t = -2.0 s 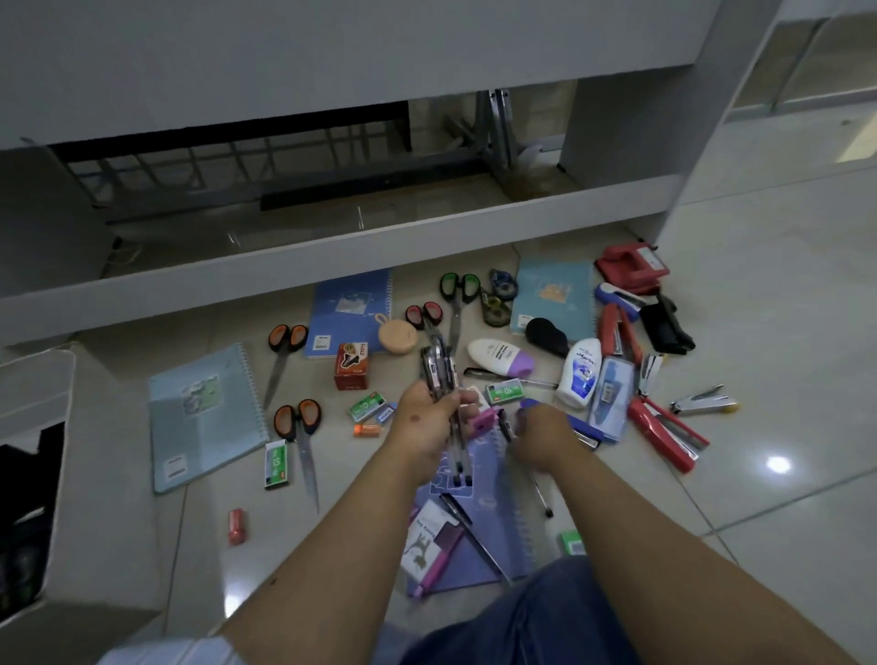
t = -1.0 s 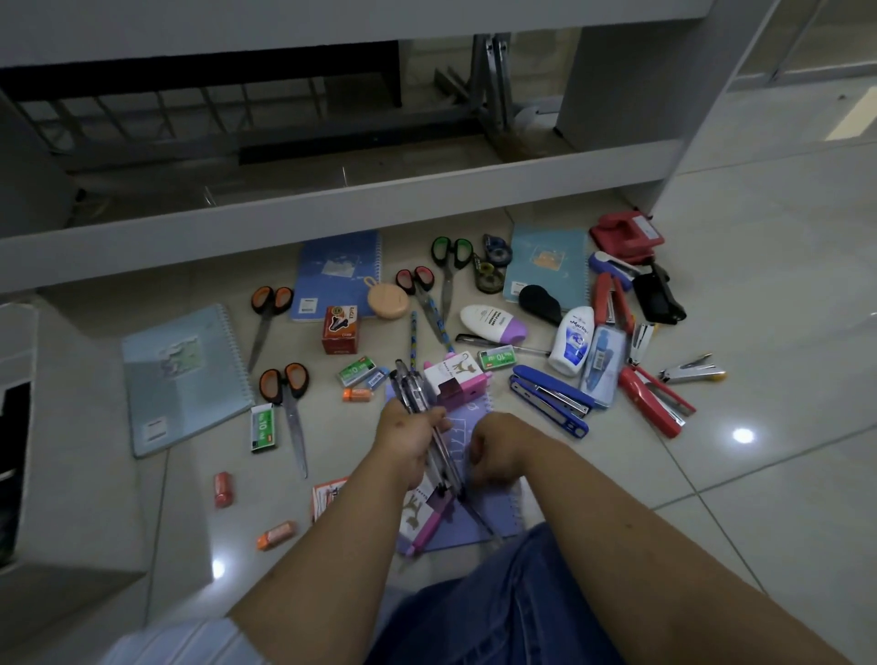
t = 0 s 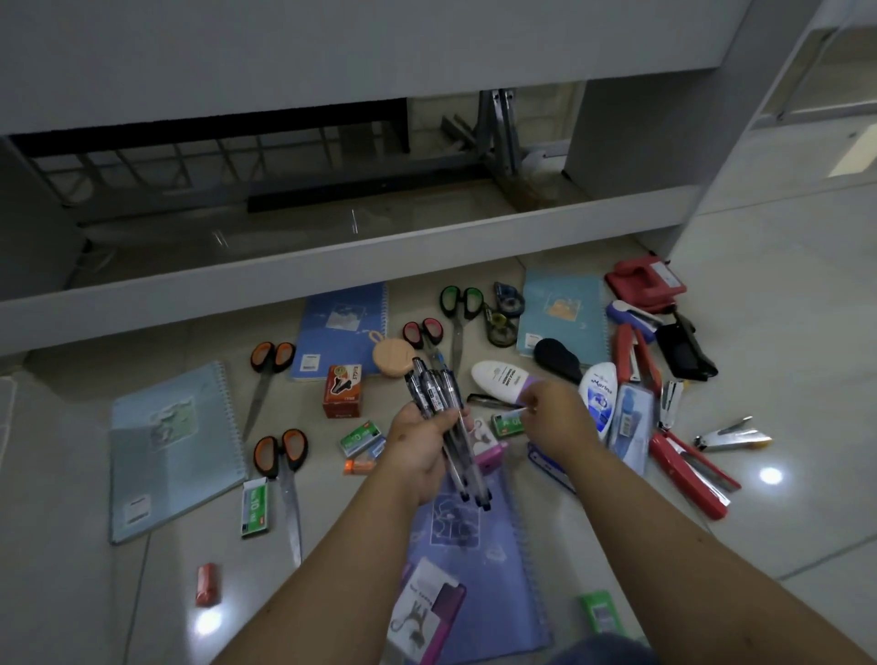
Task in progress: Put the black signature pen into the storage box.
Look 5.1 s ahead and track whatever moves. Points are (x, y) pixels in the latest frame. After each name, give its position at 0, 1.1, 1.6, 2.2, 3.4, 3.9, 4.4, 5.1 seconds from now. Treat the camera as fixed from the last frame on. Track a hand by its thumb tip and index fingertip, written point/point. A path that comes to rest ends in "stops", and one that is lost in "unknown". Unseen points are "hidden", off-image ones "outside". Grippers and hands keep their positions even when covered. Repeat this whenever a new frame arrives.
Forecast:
bunch of black pens: (447, 428) (493, 411) (480, 441) (456, 450) outside outside outside outside
left hand: (455, 412)/(457, 402) (521, 399)/(507, 387) (501, 451)/(486, 421) (436, 478)/(448, 446) outside outside outside outside
right hand: (531, 407)/(522, 400) (519, 436)/(513, 421) (482, 500)/(462, 474) (443, 498)/(445, 500) outside outside outside outside

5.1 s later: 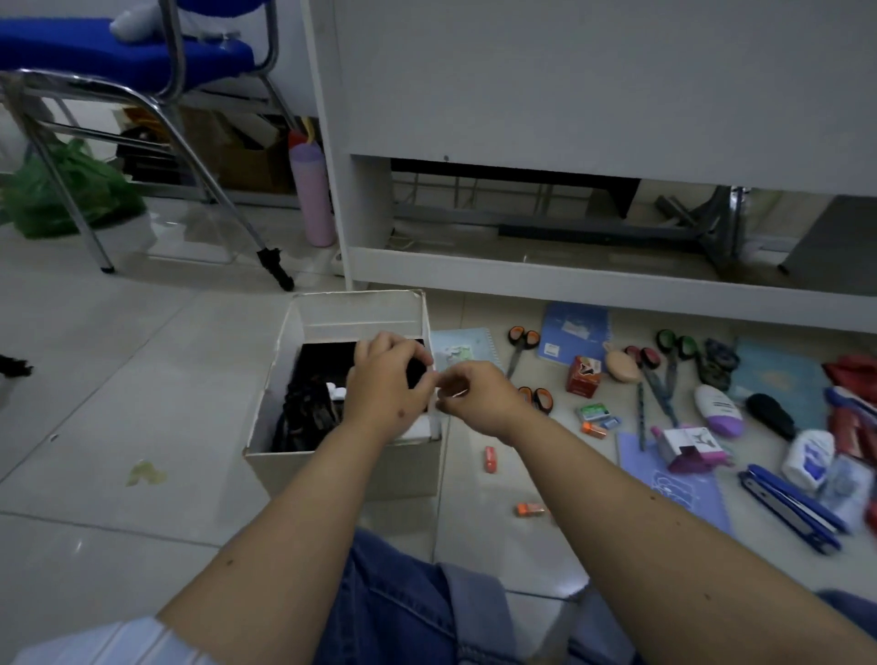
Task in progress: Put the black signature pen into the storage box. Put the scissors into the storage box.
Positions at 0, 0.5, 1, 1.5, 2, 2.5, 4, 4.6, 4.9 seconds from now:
large orange-handled scissors: (536, 409) (536, 409) (536, 415) (500, 365) (478, 363) (485, 369) (352, 383) (345, 397) (351, 391)
small orange-handled scissors: (518, 348) (518, 348) (518, 348) (518, 348) (522, 351) (508, 341) (364, 372) (351, 388) (355, 380)
left hand: (433, 367)/(428, 356) (542, 414)/(539, 407) (537, 410)/(534, 403) (509, 371)/(514, 370) (489, 371)/(492, 362) (496, 378)/(503, 370) (326, 365)/(334, 354) (323, 370)/(321, 363) (347, 350)/(346, 336)
right hand: (436, 400)/(433, 381) (556, 439)/(556, 437) (545, 434)/(547, 431) (513, 382)/(506, 377) (526, 380)/(526, 376) (515, 395)/(516, 386) (348, 410)/(345, 394) (354, 411)/(335, 384) (386, 391)/(378, 365)

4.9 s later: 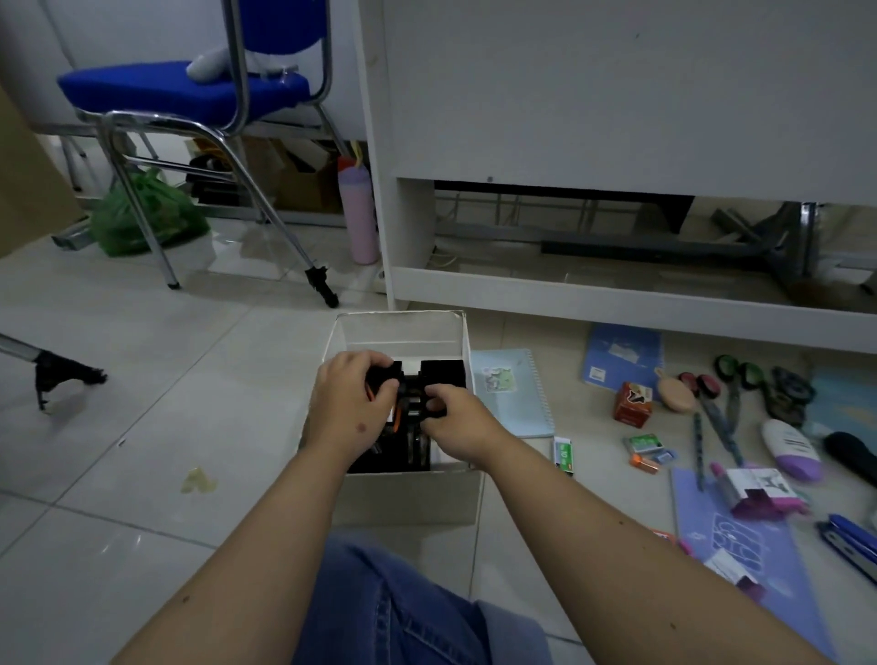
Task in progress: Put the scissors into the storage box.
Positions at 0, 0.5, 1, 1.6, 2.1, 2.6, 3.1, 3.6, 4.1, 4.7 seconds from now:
large orange-handled scissors: (393, 415) (366, 421) stops
small orange-handled scissors: (397, 404) (368, 407) stops
green-handled scissors: (734, 385) (734, 385) (734, 385) (734, 385) (728, 393) (732, 399) (701, 386) (658, 385) (645, 389) (644, 340)
red-handled scissors: (703, 396) (703, 396) (703, 396) (703, 396) (703, 396) (703, 396) (703, 396) (703, 396) (699, 396) (652, 348)
left hand: (390, 374)/(389, 360) (591, 407)/(592, 387) (710, 439)/(702, 419) (716, 414)/(719, 401) (729, 414)/(727, 403) (730, 416)/(728, 405) (714, 399)/(730, 398) (682, 402)/(685, 393) (672, 407)/(672, 387) (672, 363)/(677, 355)
right hand: (427, 417)/(420, 388) (610, 429)/(600, 415) (743, 445)/(733, 439) (742, 408)/(744, 408) (740, 422)/(751, 425) (750, 428)/(748, 428) (722, 424)/(721, 418) (728, 418)/(717, 416) (710, 431)/(704, 430) (673, 395)/(663, 386)

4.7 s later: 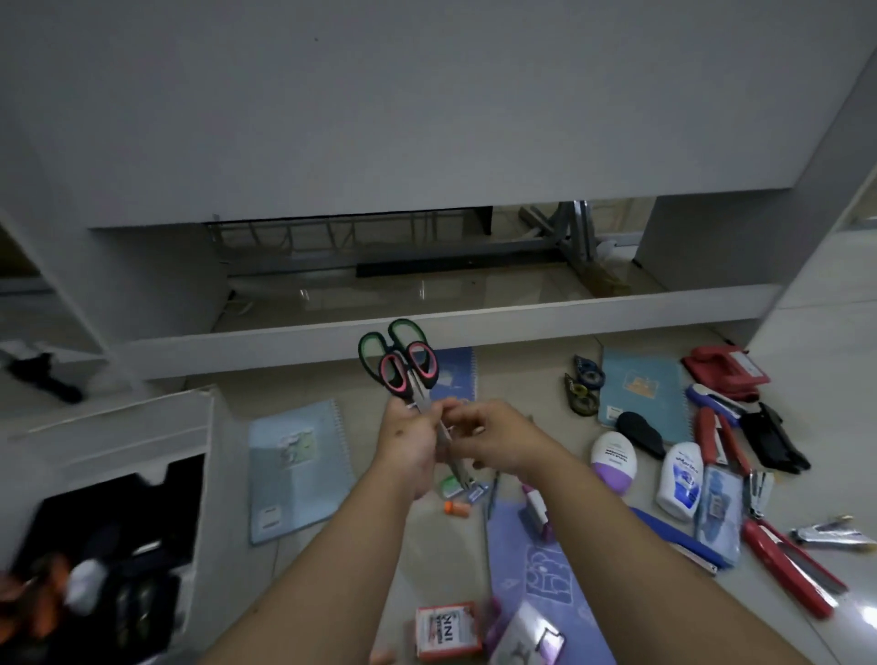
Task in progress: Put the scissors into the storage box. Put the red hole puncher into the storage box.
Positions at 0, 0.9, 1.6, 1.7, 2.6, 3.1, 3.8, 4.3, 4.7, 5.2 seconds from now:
large orange-handled scissors: (41, 606) hidden outside outside hidden hidden hidden hidden outside hidden
green-handled scissors: (414, 380) (49, 454) (55, 473) (73, 466) (6, 560) outside outside outside outside outside
red-handled scissors: (418, 391) (58, 489) (63, 509) (77, 500) (38, 570) outside (17, 598) (29, 594) (41, 596) (41, 596)
left hand: (438, 404)/(436, 397) (34, 546)/(37, 500) (39, 645)/(18, 560) (36, 626)/(11, 566) outside outside outside outside (163, 543)/(185, 490) (493, 546)/(492, 510)
right hand: (438, 446)/(432, 435) (9, 554)/outside (23, 557)/(13, 545) (39, 546)/(24, 534) (12, 599)/outside outside (7, 647)/(16, 570) (70, 618)/(48, 587) (245, 567)/(209, 543) (502, 539)/(472, 506)

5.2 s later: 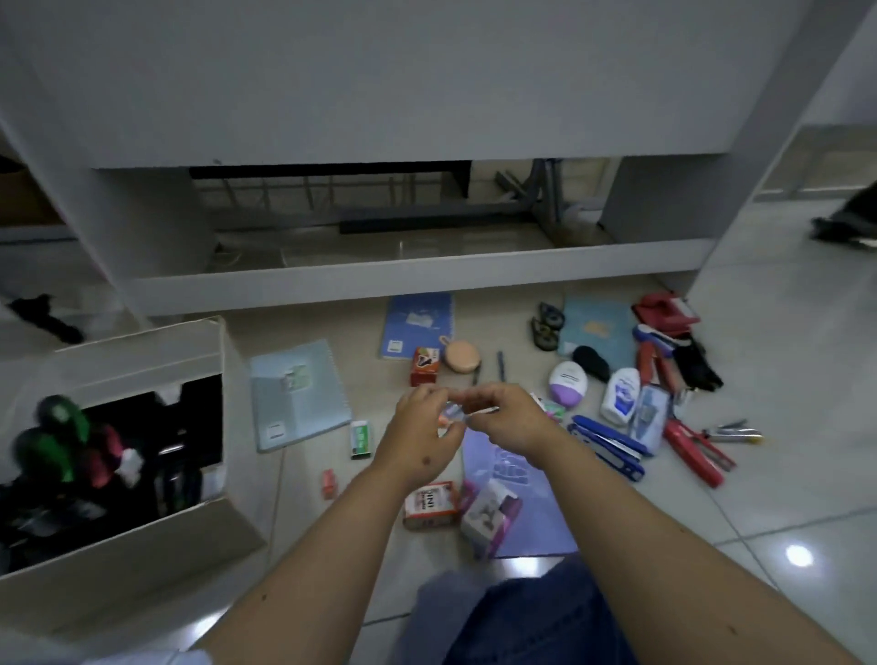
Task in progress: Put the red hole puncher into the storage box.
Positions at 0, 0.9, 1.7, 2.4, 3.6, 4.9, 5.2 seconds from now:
red hole puncher: (665, 313) (665, 313) (663, 309) (610, 304) (201, 368) (180, 456) (188, 453)
left hand: (465, 420)/(465, 401) (619, 355)/(621, 332) (605, 337)/(608, 321) (582, 312)/(577, 305) (193, 345)/(190, 322) (191, 400)/(210, 414) (195, 410)/(214, 424)
right hand: (472, 422)/(449, 399) (638, 363)/(634, 355) (643, 326)/(653, 328) (605, 327)/(608, 320) (201, 370)/(214, 320) (168, 481)/(181, 448) (187, 486)/(203, 431)

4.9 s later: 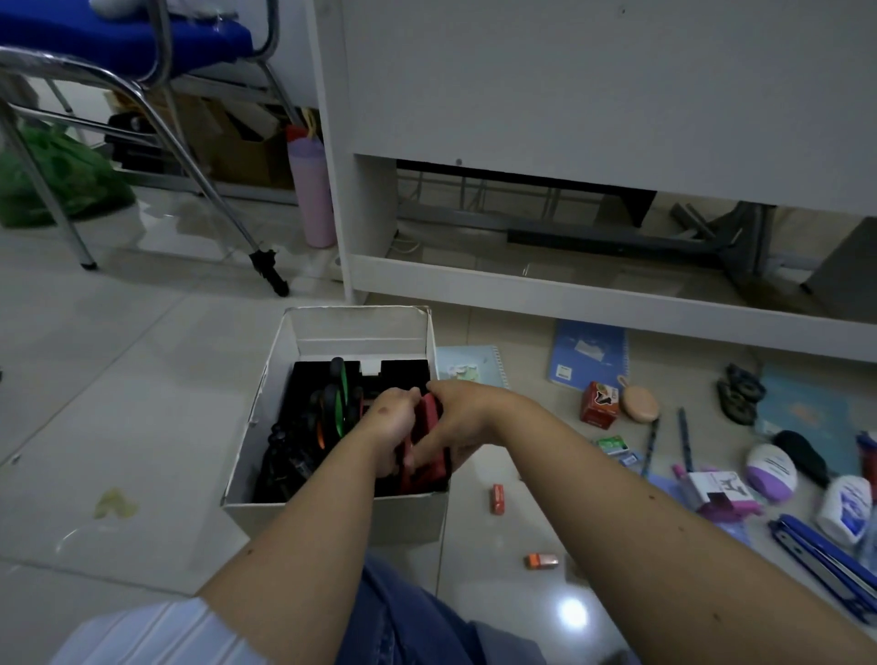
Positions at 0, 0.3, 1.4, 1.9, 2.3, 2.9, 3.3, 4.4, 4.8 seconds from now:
red hole puncher: (423, 441) (423, 439) (423, 452) (419, 455) (424, 451) (431, 446) hidden hidden (308, 438)
white cardboard storage box: (349, 418) (349, 418) (349, 418) (349, 418) (350, 418) (349, 419) (349, 417) (339, 401) (370, 406)
left hand: (418, 386)/(433, 404) (417, 395)/(434, 414) (406, 405)/(415, 390) (409, 410)/(419, 390) (458, 440)/(424, 389) (456, 439)/(434, 408) (463, 482)/(431, 400) (308, 490)/(369, 427) (270, 483)/(317, 393)
right hand: (416, 463)/(416, 432) (420, 471)/(424, 418) (426, 446)/(417, 421) (429, 437)/(409, 399) (455, 424)/(426, 385) (450, 413)/(424, 388) (454, 426)/(427, 393) (411, 426)/(392, 411) (395, 437)/(394, 439)

